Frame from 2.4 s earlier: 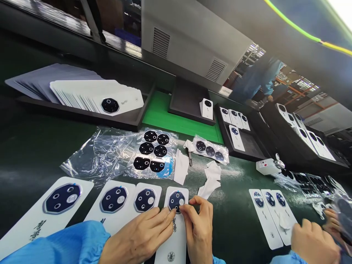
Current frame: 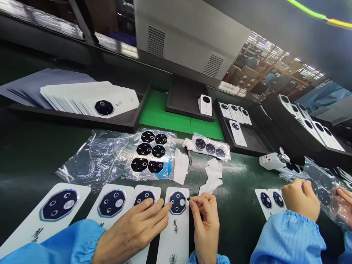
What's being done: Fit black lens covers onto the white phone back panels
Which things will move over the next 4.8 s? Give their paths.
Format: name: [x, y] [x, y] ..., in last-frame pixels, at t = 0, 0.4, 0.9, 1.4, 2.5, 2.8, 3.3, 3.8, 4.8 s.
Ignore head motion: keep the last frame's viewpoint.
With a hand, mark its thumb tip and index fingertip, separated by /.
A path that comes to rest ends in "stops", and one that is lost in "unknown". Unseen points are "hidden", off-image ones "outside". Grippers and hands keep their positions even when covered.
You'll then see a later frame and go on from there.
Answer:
small black pick tool: [188, 199] [179, 204] [173, 201] [172, 202] [152, 216] [144, 213] [137, 209] [136, 210] [139, 201]
left hand: [159, 217]/[166, 219] [159, 218]/[168, 217] [160, 218]/[169, 217] [159, 219]/[166, 219] [107, 234]/[129, 226] [105, 234]/[129, 225] [109, 232]/[132, 223] [110, 233]/[132, 223] [102, 222]/[124, 218]
right hand: [194, 199]/[188, 202] [187, 201]/[180, 205] [185, 199]/[175, 202] [185, 199]/[175, 204] [162, 213]/[155, 219] [154, 206]/[147, 215] [147, 202]/[140, 209] [146, 205]/[139, 212] [149, 193]/[142, 201]

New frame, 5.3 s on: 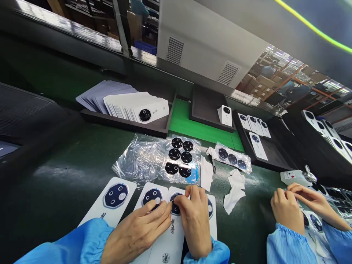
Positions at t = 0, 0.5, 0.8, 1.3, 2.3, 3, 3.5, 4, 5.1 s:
small black pick tool: [173, 202] [174, 202] [175, 202] [180, 198] [160, 216] [143, 206] [144, 206] [142, 206] [138, 196]
left hand: [161, 219]/[170, 216] [162, 218]/[171, 215] [160, 219]/[171, 214] [156, 219]/[169, 217] [123, 221]/[141, 221] [124, 224]/[140, 221] [124, 223]/[140, 219] [122, 224]/[140, 219] [117, 216]/[138, 209]
right hand: [181, 196]/[175, 204] [180, 197]/[175, 203] [181, 199]/[176, 204] [185, 193]/[179, 200] [158, 215]/[160, 218] [156, 199]/[147, 205] [155, 201]/[144, 205] [155, 196]/[146, 202] [171, 187]/[165, 190]

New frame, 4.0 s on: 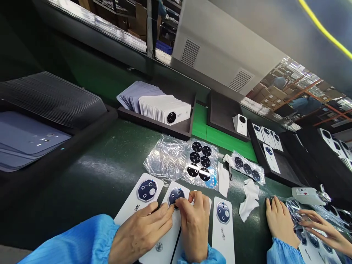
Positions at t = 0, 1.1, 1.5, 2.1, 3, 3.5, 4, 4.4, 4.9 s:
small black pick tool: [174, 205] [174, 196] [173, 194] [172, 196] [184, 216] [172, 212] [159, 208] [141, 195] [136, 195]
left hand: [163, 218]/[171, 216] [160, 211]/[169, 207] [162, 212]/[168, 210] [164, 211]/[168, 209] [124, 214]/[138, 212] [127, 207]/[137, 207] [125, 208]/[138, 207] [122, 209]/[137, 207] [123, 210]/[136, 207]
right hand: [186, 197]/[177, 202] [205, 192]/[197, 193] [182, 191]/[173, 192] [177, 194]/[169, 196] [200, 213]/[196, 207] unknown

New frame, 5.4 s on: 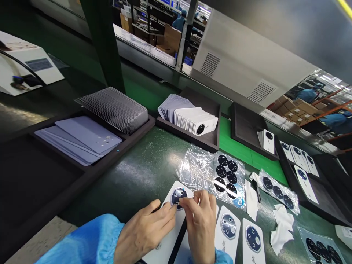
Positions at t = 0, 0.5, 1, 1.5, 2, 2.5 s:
small black pick tool: [180, 202] [188, 197] [202, 207] [193, 200] [175, 195] [175, 195]
left hand: [167, 217]/[173, 215] [168, 217]/[173, 216] [170, 207]/[175, 206] [169, 205]/[175, 205] [169, 208]/[174, 206] [168, 206]/[174, 207]
right hand: [185, 195]/[180, 201] [194, 193]/[188, 198] [205, 204]/[203, 208] [195, 199]/[192, 200] [177, 190]/[177, 184] [201, 193]/[195, 186]

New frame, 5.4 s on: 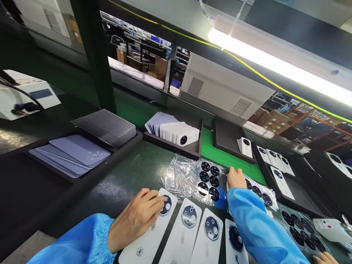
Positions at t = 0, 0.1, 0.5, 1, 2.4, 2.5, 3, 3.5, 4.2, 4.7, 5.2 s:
left hand: [161, 204]/[169, 205] [162, 203]/[171, 204] [158, 203]/[167, 210] [158, 201]/[170, 209] [206, 237]/[216, 240] [206, 234]/[217, 237] [211, 232]/[225, 234] [206, 230]/[217, 237] [233, 224]/[239, 225] [234, 230]/[240, 240] unknown
right hand: [221, 172]/[223, 167] [221, 171]/[224, 168] [223, 201]/[219, 190] [198, 222]/[192, 211] [251, 253]/[243, 240] [248, 253]/[240, 239] [249, 247]/[239, 233] [251, 241]/[241, 230] outside/[240, 261] outside/[235, 261] outside

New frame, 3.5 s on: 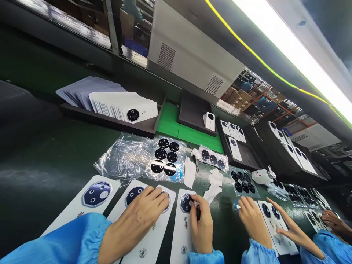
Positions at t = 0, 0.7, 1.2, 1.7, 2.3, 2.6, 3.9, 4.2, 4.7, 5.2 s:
clear protective film with blue tab: hidden hidden hidden hidden hidden hidden hidden [135, 201] [135, 198] [128, 215]
left hand: [152, 205]/[166, 208] [187, 191]/[192, 190] [187, 196]/[191, 202] unknown
right hand: [197, 202]/[190, 195] [187, 234]/[185, 221] [188, 233]/[182, 222] [193, 236]/[187, 226] [160, 239]/[151, 236] [156, 240]/[145, 236] unknown

